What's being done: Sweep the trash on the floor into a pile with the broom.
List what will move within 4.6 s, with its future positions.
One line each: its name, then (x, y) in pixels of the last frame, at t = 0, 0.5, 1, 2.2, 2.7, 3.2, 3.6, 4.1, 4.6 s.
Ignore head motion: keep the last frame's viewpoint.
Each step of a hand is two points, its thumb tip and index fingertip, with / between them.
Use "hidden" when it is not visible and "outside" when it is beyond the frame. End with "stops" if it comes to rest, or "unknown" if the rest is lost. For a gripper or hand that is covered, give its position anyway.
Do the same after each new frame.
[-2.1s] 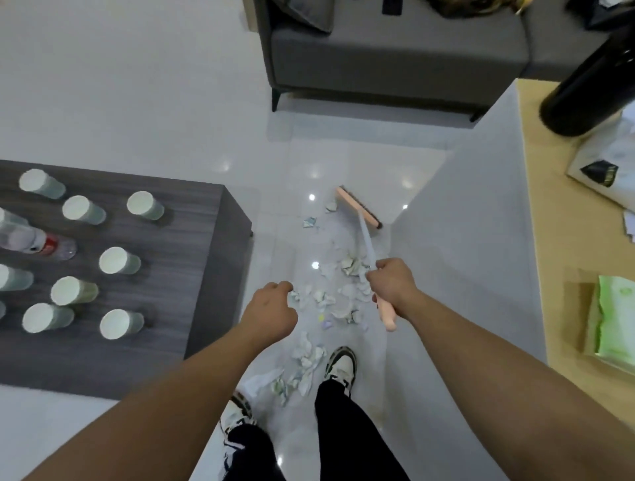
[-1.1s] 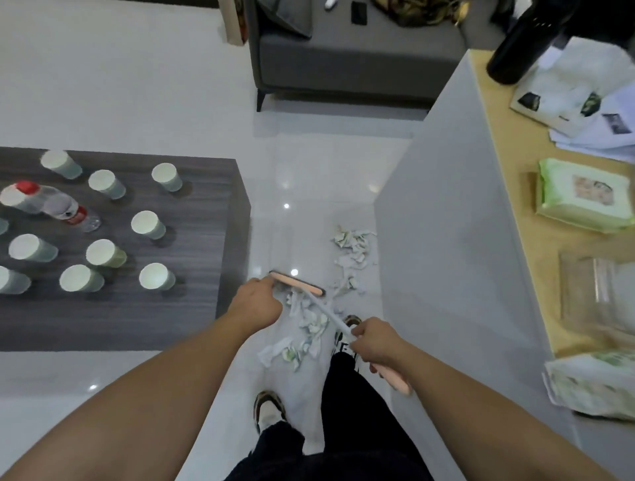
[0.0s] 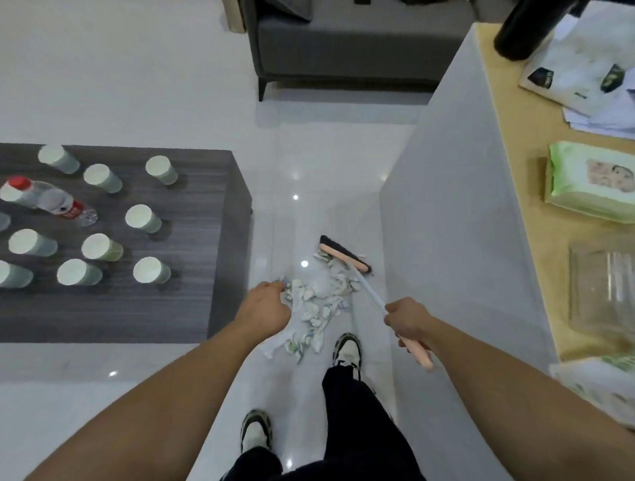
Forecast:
peach broom with grey shaft: (373, 294) (305, 419) (291, 377) (380, 407) (373, 374) (352, 423) (324, 372) outside outside
pile of crumpled paper scraps: (317, 303) (261, 402) (254, 425) (307, 428) (307, 428) (308, 377) (302, 350) stops
left hand: (278, 306)/(282, 285) (188, 407)/(201, 378) (168, 472)/(179, 428) (264, 466)/(266, 426) outside/(242, 445) (244, 463)/(247, 428) outside outside outside
right hand: (394, 318)/(389, 312) (327, 461)/(326, 446) (308, 406)/(304, 402) (399, 425)/(401, 434) (370, 394)/(381, 396) (381, 450)/(382, 433) (334, 396)/(336, 399) outside outside

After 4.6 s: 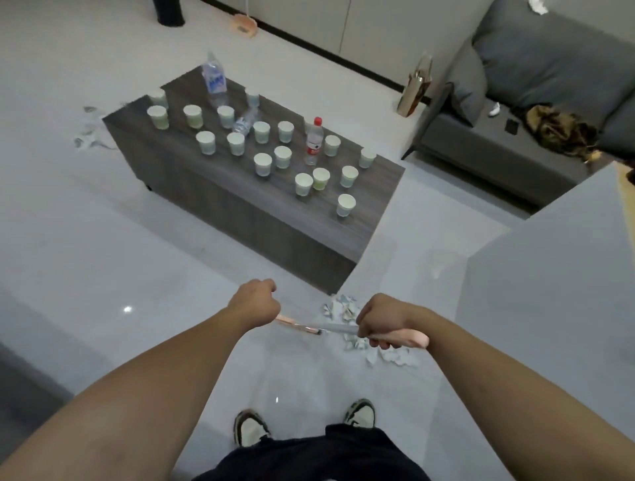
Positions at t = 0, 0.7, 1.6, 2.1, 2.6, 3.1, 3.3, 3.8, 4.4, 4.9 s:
peach broom with grey shaft: (342, 328) (65, 207) outside outside outside outside outside outside outside outside
left hand: (267, 300)/(272, 284) outside outside outside outside outside outside outside outside outside
right hand: (365, 333)/(367, 337) (79, 219)/(87, 217) outside outside outside outside outside outside outside outside

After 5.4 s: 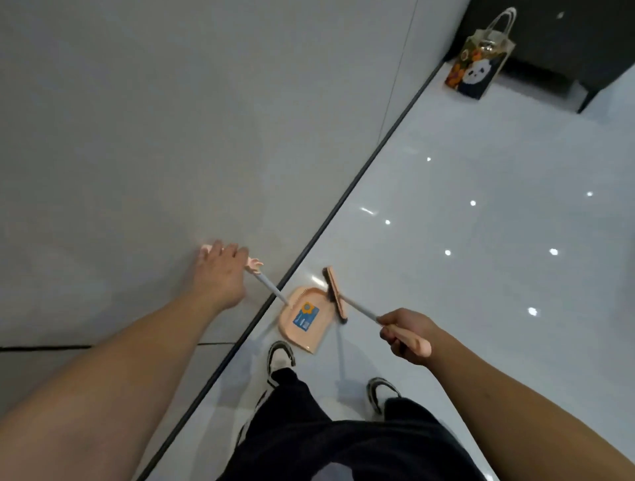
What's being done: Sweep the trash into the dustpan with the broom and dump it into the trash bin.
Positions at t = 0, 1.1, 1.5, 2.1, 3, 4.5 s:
peach broom with grey shaft: (367, 313) outside outside outside outside outside
peach long-handled dustpan: (303, 315) (482, 333) (596, 398) (579, 365) outside outside
left hand: (233, 274)/(241, 253) outside outside outside outside outside
right hand: (381, 324)/(381, 329) outside outside outside outside outside

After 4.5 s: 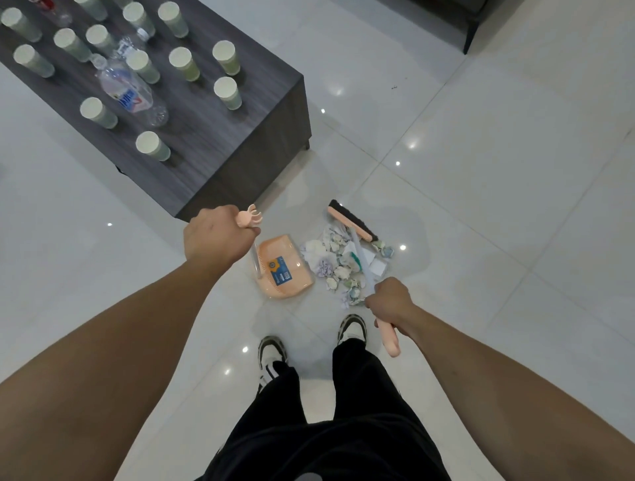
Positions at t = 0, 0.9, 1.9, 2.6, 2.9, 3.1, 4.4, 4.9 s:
peach broom with grey shaft: (365, 270) (234, 344) (383, 381) (321, 388) (338, 385) (348, 383) outside outside
peach long-handled dustpan: (280, 266) (193, 310) (290, 338) (292, 347) (289, 357) (287, 365) outside outside
pile of mixed paper and wrapper trash: (340, 263) (241, 326) (319, 332) (295, 345) (298, 352) (296, 361) outside outside
left hand: (254, 221)/(236, 230) (173, 280)/(162, 286) (284, 314)/(263, 311) (279, 310)/(257, 311) (264, 308)/(244, 307) (274, 303)/(256, 295) outside unknown
right hand: (370, 302)/(377, 300) (246, 370)/(246, 375) (373, 403)/(371, 407) (323, 414)/(320, 421) (341, 410)/(339, 417) (349, 406)/(348, 411) outside outside

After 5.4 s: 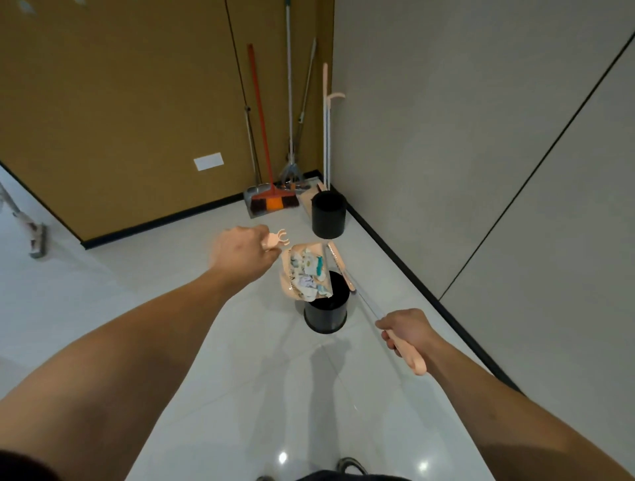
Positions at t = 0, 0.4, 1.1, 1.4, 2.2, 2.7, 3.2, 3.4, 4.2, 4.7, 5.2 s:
peach broom with grey shaft: (370, 307) (372, 308) (373, 309) (372, 309) (374, 311) (375, 313) (374, 313) (376, 314) (374, 304) (252, 334) outside
peach long-handled dustpan: (304, 271) (306, 264) (309, 261) (307, 260) (312, 263) (313, 264) (314, 263) (317, 263) (311, 254) (147, 327) outside
pile of mixed paper and wrapper trash: (309, 274) (311, 270) (316, 273) (312, 270) (317, 276) (325, 292) (327, 303) (327, 303) (327, 303) (327, 303) hidden
left hand: (278, 243)/(263, 246) (289, 253)/(276, 252) (291, 256)/(279, 253) (289, 255)/(277, 252) (294, 263)/(285, 259) (293, 268)/(285, 265) (296, 278)/(293, 271) (298, 286)/(294, 278) (273, 264)/(266, 260) (95, 368)/(69, 385) outside
right hand: (379, 326)/(381, 331) (378, 330)/(384, 335) (379, 328)/(380, 333) (379, 327)/(380, 332) (380, 329)/(380, 334) (380, 331)/(382, 337) (379, 331)/(381, 336) (379, 331)/(382, 336) (375, 322)/(379, 329) (265, 349)/(269, 350) outside

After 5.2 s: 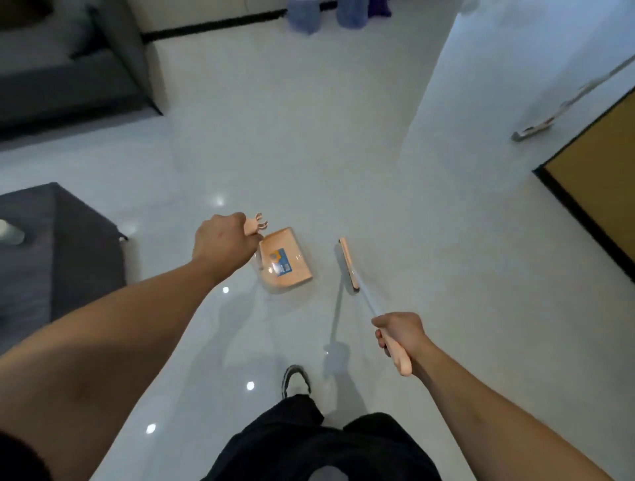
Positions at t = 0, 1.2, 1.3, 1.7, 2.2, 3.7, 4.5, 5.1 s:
peach broom with grey shaft: (370, 303) (288, 188) (276, 182) (257, 179) (292, 209) (175, 264) (360, 458) outside
peach long-handled dustpan: (282, 259) (267, 269) (265, 258) (257, 231) (269, 246) (173, 307) outside outside
small white box: hidden (173, 300) (173, 300) (173, 300) (173, 300) (210, 351) outside outside
left hand: (254, 233)/(238, 238) (228, 293)/(227, 306) (228, 285)/(230, 298) (239, 262)/(243, 274) (245, 274)/(249, 284) (165, 362)/(181, 370) outside outside
right hand: (375, 326)/(376, 328) (302, 197)/(304, 198) (289, 191)/(291, 190) (276, 183)/(277, 180) (309, 195)/(309, 197) (187, 241)/(193, 240) (342, 424)/(341, 413) outside

